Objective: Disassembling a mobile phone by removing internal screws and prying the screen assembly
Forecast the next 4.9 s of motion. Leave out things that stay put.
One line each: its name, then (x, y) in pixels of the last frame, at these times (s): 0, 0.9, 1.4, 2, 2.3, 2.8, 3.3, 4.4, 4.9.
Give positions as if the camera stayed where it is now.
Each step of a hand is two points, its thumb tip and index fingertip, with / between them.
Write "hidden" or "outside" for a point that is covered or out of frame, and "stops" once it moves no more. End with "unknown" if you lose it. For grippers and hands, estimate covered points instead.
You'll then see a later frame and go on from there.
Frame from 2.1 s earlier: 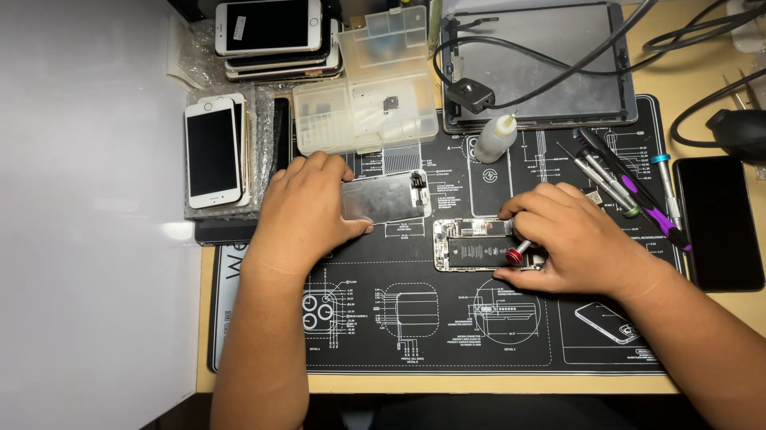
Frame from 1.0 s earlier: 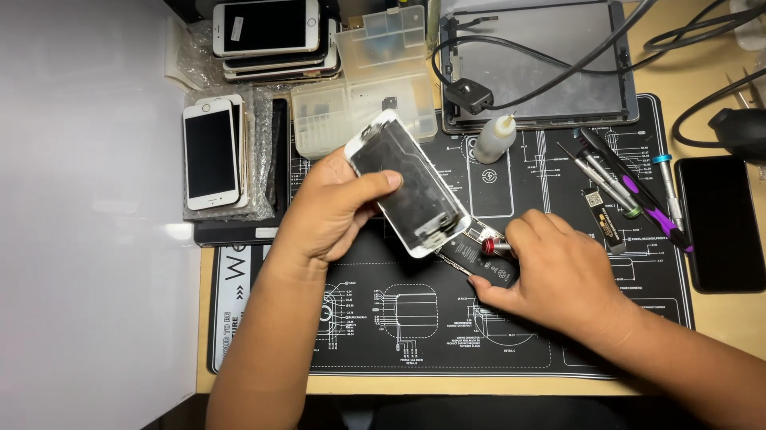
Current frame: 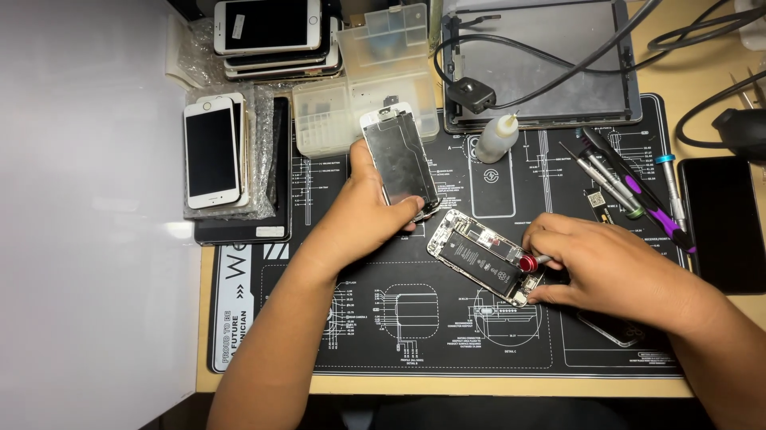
white phone screen assembly: (399, 161) (395, 149) (410, 158) (413, 161) (416, 167) (426, 182) (423, 180) (412, 174) (412, 174)
open phone body with battery: (483, 257) (464, 259) (454, 260) (446, 253) stops
red-capped silver screwdriver: (534, 262) (506, 283) (503, 281) (489, 286) (501, 301) (476, 269) (464, 260) (463, 251) (462, 252)
left hand: (419, 197)/(391, 159) (423, 193)/(411, 164) (426, 199)/(417, 192) (430, 191)/(418, 186) (425, 192)/(420, 188) (429, 197)/(412, 192) (432, 198)/(410, 190) (434, 190)/(410, 184) (435, 193)/(411, 185)
right hand: (529, 301)/(539, 266) (506, 318)/(521, 279) (484, 310)/(515, 275) (469, 296)/(504, 275) (470, 290)/(506, 286) (474, 254)/(452, 212) (471, 250)/(443, 208) (467, 242)/(441, 208) (466, 243)/(440, 206)

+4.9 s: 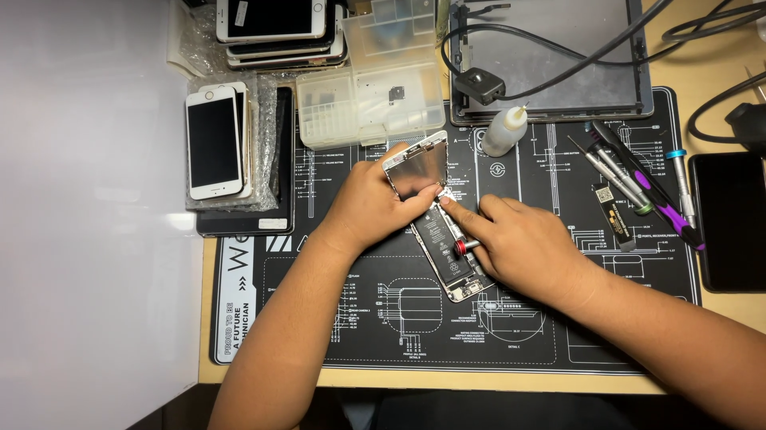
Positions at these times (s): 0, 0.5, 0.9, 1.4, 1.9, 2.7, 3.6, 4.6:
white phone screen assembly: (418, 166) (422, 171) (424, 174) stops

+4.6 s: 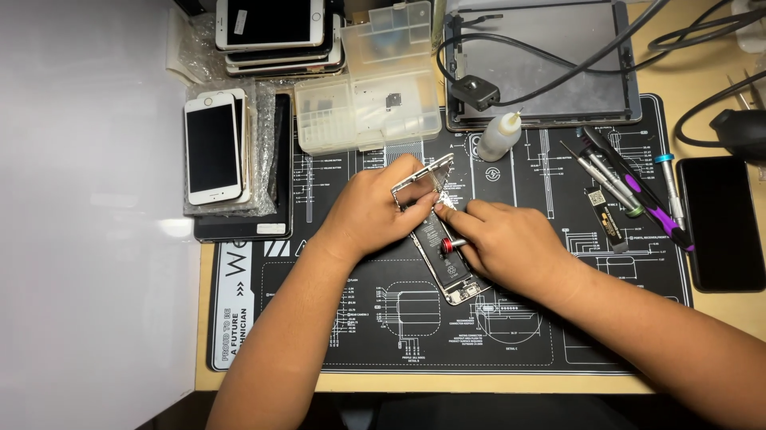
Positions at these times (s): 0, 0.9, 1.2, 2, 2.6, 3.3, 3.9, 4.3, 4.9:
white phone screen assembly: (423, 182) (411, 170) (410, 169) (410, 170) (409, 169) (413, 170) (429, 186) (425, 180) (421, 179)
left hand: (429, 198)/(418, 185) (425, 193)/(420, 198) (432, 189)/(422, 197) (440, 200)/(425, 193) (439, 203)/(428, 192) (439, 201)/(424, 191) (431, 205)/(438, 181) (428, 202)/(430, 184) (430, 197)/(424, 187)
right hand: (460, 239)/(442, 211) (464, 236)/(444, 207) (463, 237)/(441, 206) (465, 226)/(445, 196) (464, 232)/(446, 205) (462, 233)/(443, 205) (463, 241)/(444, 211) (468, 245)/(445, 208) (460, 232)/(452, 210)

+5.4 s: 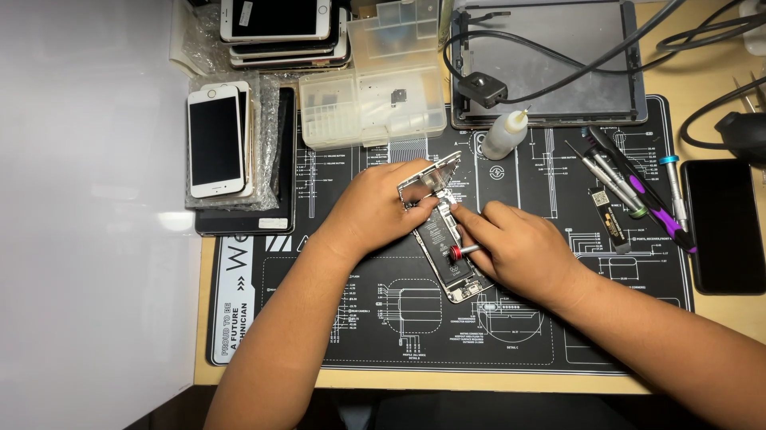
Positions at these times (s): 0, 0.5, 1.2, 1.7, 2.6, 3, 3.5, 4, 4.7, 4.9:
right hand: (467, 228)/(456, 211) (466, 239)/(453, 210) (463, 228)/(452, 203) (464, 237)/(455, 212) (464, 230)/(457, 212) (463, 227)/(450, 211) (464, 232)/(450, 213) (464, 244)/(453, 215) (466, 230)/(451, 212) (466, 230)/(450, 211)

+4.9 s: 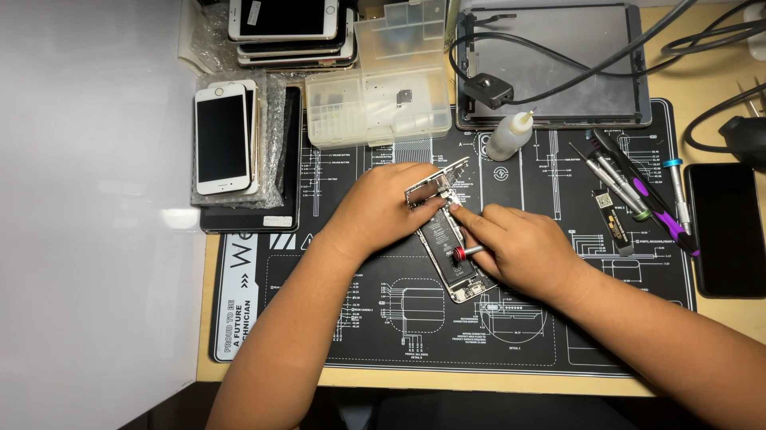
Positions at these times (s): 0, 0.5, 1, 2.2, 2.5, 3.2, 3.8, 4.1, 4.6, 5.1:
white phone screen assembly: (436, 183) (436, 181) (441, 185) (452, 202) (450, 201) (434, 179) (432, 178) (429, 173) stops
left hand: (438, 203)/(440, 184) (437, 202)/(440, 183) (440, 203)/(445, 183) (434, 208)/(447, 193) (435, 206)/(441, 192) (439, 201)/(430, 191) stops
right hand: (470, 230)/(454, 212) (470, 238)/(454, 212) (467, 248)/(458, 219) (469, 247)/(462, 225) (466, 238)/(463, 220) (464, 231)/(455, 213) (464, 229)/(460, 204) (464, 229)/(460, 202) (466, 229)/(457, 209) (464, 229)/(456, 211)

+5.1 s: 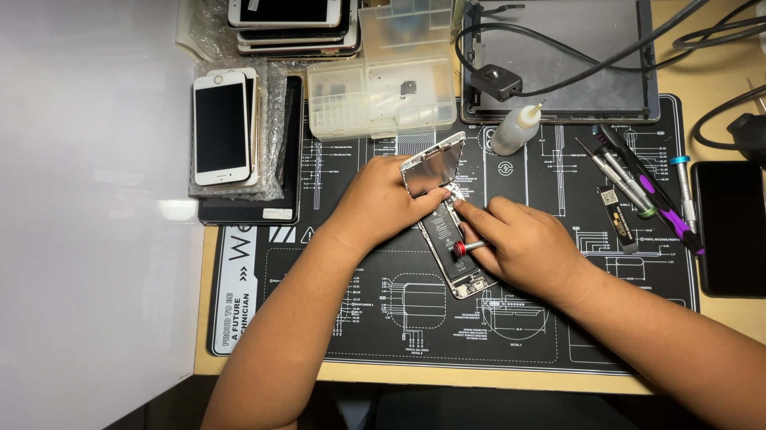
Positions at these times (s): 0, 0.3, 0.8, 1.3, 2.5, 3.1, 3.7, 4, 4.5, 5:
white phone screen assembly: (433, 165) (436, 169) (436, 169) (440, 175) (442, 177) (440, 174) (448, 179) (428, 155) stops
right hand: (468, 225)/(459, 206) (468, 228)/(458, 208) (467, 227)/(457, 207) (470, 235)/(460, 210) (467, 235)/(460, 211) (467, 226)/(459, 206) (467, 226)/(463, 202) (468, 225)/(460, 200) (468, 225)/(459, 200) (470, 226)/(460, 188)

